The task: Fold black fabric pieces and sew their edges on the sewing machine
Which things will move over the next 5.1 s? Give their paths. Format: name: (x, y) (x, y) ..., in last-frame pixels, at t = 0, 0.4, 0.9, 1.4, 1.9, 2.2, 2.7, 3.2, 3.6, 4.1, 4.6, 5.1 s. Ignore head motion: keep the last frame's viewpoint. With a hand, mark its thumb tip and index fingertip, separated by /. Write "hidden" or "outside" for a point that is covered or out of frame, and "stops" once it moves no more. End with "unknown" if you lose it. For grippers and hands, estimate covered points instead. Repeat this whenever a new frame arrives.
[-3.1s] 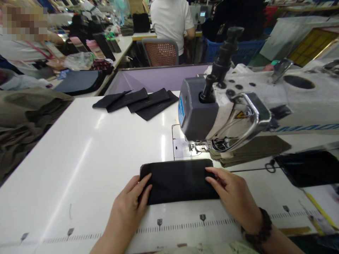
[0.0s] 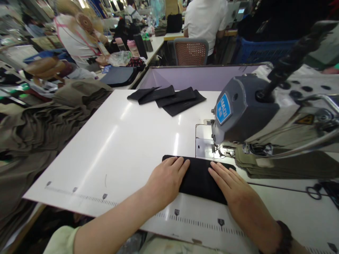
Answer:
black fabric piece: (199, 178) (199, 176) (199, 175) (194, 175) (196, 170) (206, 153) (208, 147) (206, 145) (206, 144) (204, 143) (201, 135) (199, 127)
left hand: (183, 174)/(189, 162) (195, 177)/(192, 162) (203, 185)/(200, 164) (186, 181)/(183, 155) (195, 179)/(193, 162) (204, 163)/(207, 150) (214, 162)/(213, 150) (214, 159)/(213, 149) (214, 159)/(213, 149) (216, 169)/(212, 167) (214, 161)/(212, 160) (212, 154)/(212, 152)
right hand: (226, 185)/(209, 171) (206, 182)/(203, 166) (202, 186)/(202, 166) (199, 191)/(199, 166) (209, 185)/(208, 166) (225, 183)/(218, 179) (224, 173)/(219, 164) (224, 170)/(218, 162) (223, 170)/(218, 162) (225, 179)/(219, 171) (223, 171)/(218, 161) (222, 166)/(218, 157)

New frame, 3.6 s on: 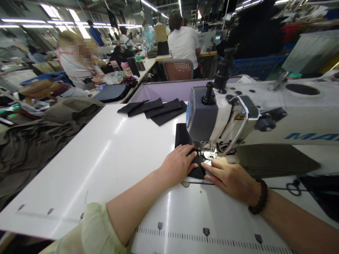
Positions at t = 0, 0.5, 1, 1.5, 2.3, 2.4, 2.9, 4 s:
black fabric piece: (190, 150) (188, 149) (184, 142) (183, 134) (182, 133) (180, 132) (169, 169) (169, 151)
left hand: (198, 165)/(197, 154) (199, 174)/(197, 173) (197, 166)/(197, 165) (196, 159)/(197, 158) (197, 160)/(197, 156) (199, 166)/(196, 159) (201, 188)/(197, 189) (195, 166)/(200, 161)
right hand: (207, 174)/(202, 167) (207, 183)/(203, 176) (206, 176)/(202, 166) (206, 171)/(202, 162) (207, 172)/(202, 162) (207, 172)/(203, 163) (207, 191)/(207, 186) (205, 173)/(202, 162)

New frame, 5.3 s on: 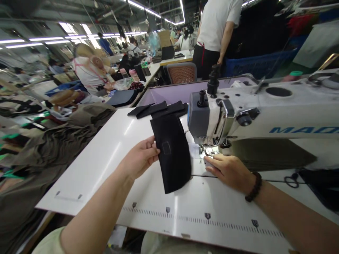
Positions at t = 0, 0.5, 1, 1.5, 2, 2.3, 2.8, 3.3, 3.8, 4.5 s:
black fabric piece: (172, 152) (194, 165) (192, 150) (191, 147) (191, 146) (191, 145) (186, 139) (185, 132) (184, 131) (182, 133)
left hand: (163, 152)/(169, 138) (202, 177)/(199, 166) (203, 162)/(200, 152) (202, 159)/(200, 151) (202, 159)/(200, 152) (201, 159)/(199, 154) (201, 165)/(200, 166) (200, 158)/(199, 157) stops
right hand: (209, 167)/(205, 161) (211, 165)/(210, 167) (210, 166)/(205, 164) (210, 162)/(205, 162) (210, 161)/(205, 161) (209, 163)/(205, 162) (208, 167)/(205, 165) (209, 163)/(204, 158) stops

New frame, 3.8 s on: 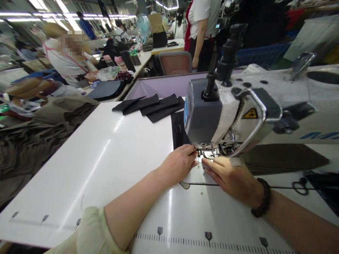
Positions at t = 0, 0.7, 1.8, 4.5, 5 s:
black fabric piece: (180, 131) (178, 133) (169, 165) (154, 120) (154, 120)
left hand: (198, 162)/(196, 161) (199, 163)/(197, 159) (201, 184)/(199, 187) (181, 193)/(192, 182) (180, 188)/(192, 183)
right hand: (208, 169)/(202, 162) (208, 170)/(203, 163) (207, 187)/(209, 185) unknown

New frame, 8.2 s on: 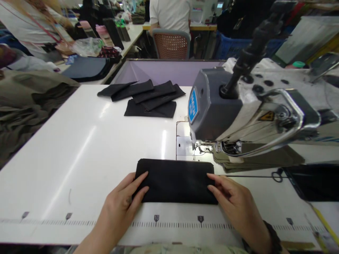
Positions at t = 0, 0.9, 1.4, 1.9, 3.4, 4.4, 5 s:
black and olive fabric piece: (176, 181) (178, 182) (179, 186) (182, 184) (173, 178) (187, 144) (186, 143)
left hand: (145, 188)/(148, 173) (144, 184)/(149, 173) (142, 188)/(148, 174) (144, 181)/(147, 175) (150, 175)/(143, 155) (195, 160)/(192, 147) (194, 159)/(191, 147)

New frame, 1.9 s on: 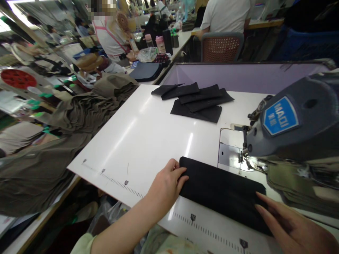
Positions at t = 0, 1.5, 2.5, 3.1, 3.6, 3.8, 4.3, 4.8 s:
black and olive fabric piece: (222, 193) (214, 184) (234, 153) (233, 152) (231, 150) (231, 148) (226, 136) (225, 132)
left hand: (185, 176)/(187, 171) (191, 172)/(187, 151) (242, 173)/(238, 158) (240, 171)/(237, 157) (242, 184)/(237, 182) (245, 184)/(238, 181) (243, 170)/(239, 170) (242, 165)/(238, 165)
right hand: (260, 209)/(258, 197) (220, 199)/(220, 175) (259, 191)/(247, 179) (255, 188)/(245, 177) (258, 196)/(247, 187) (259, 193)/(247, 184) (252, 181)/(245, 169) (251, 181)/(246, 171)

